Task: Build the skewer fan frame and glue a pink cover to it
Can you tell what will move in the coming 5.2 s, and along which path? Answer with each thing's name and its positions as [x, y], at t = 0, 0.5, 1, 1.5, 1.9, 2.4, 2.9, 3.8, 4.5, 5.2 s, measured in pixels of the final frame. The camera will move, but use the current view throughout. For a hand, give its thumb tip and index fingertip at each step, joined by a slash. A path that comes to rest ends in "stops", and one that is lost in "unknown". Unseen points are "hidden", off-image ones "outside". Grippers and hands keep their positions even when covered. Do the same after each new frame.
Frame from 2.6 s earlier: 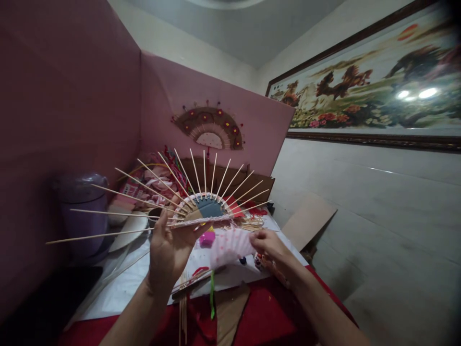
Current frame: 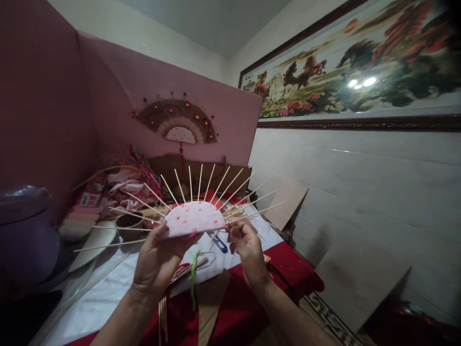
skewer fan frame: [193, 202] [193, 200] [194, 199] [195, 198] [194, 200] [195, 201] [196, 200] [207, 198] [197, 196] [191, 207]
pink dotted semicircle cover: [194, 219] [191, 220] [192, 220] [195, 220] [193, 222] [194, 222] [196, 223] [209, 217] [199, 215] [192, 221]
left hand: [170, 223]/[173, 204] [159, 219]/[171, 203] [162, 220]/[166, 203] [161, 221]/[165, 202] [161, 221]/[166, 202] [166, 223]/[165, 202] [163, 219]/[167, 203] [192, 232]/[199, 225] [183, 227]/[182, 220] [181, 224]/[182, 224]
right hand: [229, 229]/[226, 228] [215, 227]/[220, 216] [216, 225]/[219, 223] [219, 224]/[222, 221] [218, 225]/[222, 219] [218, 224]/[223, 216] [221, 222]/[222, 217] [228, 221]/[230, 219] [222, 217]/[222, 223] [212, 216]/[209, 231]

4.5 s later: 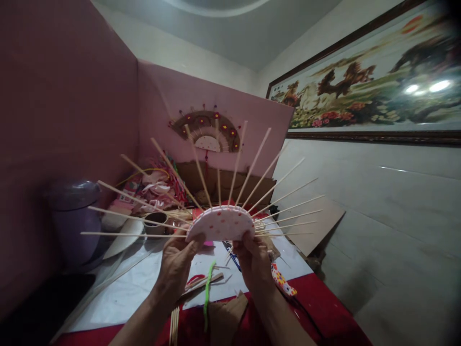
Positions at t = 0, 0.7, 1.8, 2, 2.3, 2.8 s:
skewer fan frame: [220, 205] [212, 215] [222, 208] [225, 210] [219, 214] [201, 217]
pink dotted semicircle cover: [220, 225] [212, 230] [220, 230] [224, 233] [218, 236] [199, 236]
left hand: [204, 236]/[204, 228] [201, 231]/[202, 231] [209, 222]/[208, 215] [210, 224]/[210, 217] [205, 229]/[203, 221] [210, 239]/[203, 235]
right hand: [245, 231]/[243, 237] [233, 228]/[228, 244] [247, 240]/[243, 237] [251, 236]/[250, 234] [247, 239]/[245, 234] [231, 254]/[224, 254]

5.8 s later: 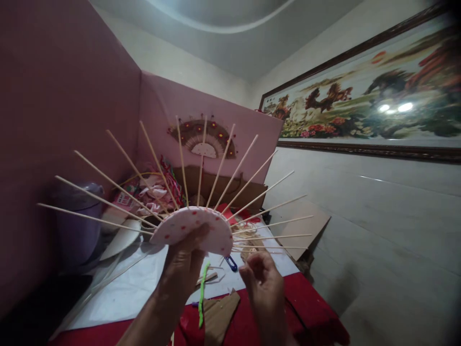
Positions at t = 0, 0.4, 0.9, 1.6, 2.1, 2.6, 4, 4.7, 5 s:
skewer fan frame: [194, 207] [202, 207] [221, 204] [215, 209] [211, 214] [213, 220] [213, 211] stops
pink dotted semicircle cover: [193, 228] [201, 230] [222, 228] [216, 227] [212, 228] stops
left hand: [208, 229]/[200, 224] [209, 225]/[207, 222] [208, 234]/[209, 229] [208, 230]/[209, 229] [201, 225]/[199, 222] [201, 229]/[199, 229] [198, 221]/[197, 217] [200, 224]/[201, 220] [201, 225]/[200, 221]
right hand: [242, 260]/[245, 259] [237, 250]/[225, 240] [244, 227]/[236, 225] [234, 224]/[227, 223] [224, 228]/[221, 234] [220, 236]/[220, 237] [232, 230]/[227, 232] stops

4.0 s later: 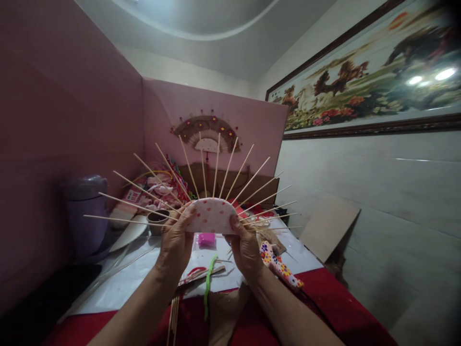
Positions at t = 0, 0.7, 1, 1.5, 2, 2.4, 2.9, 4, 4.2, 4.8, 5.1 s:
left hand: [194, 206]/[195, 203] [197, 208]/[198, 206] [197, 209]/[198, 206] [198, 211]/[199, 208] stops

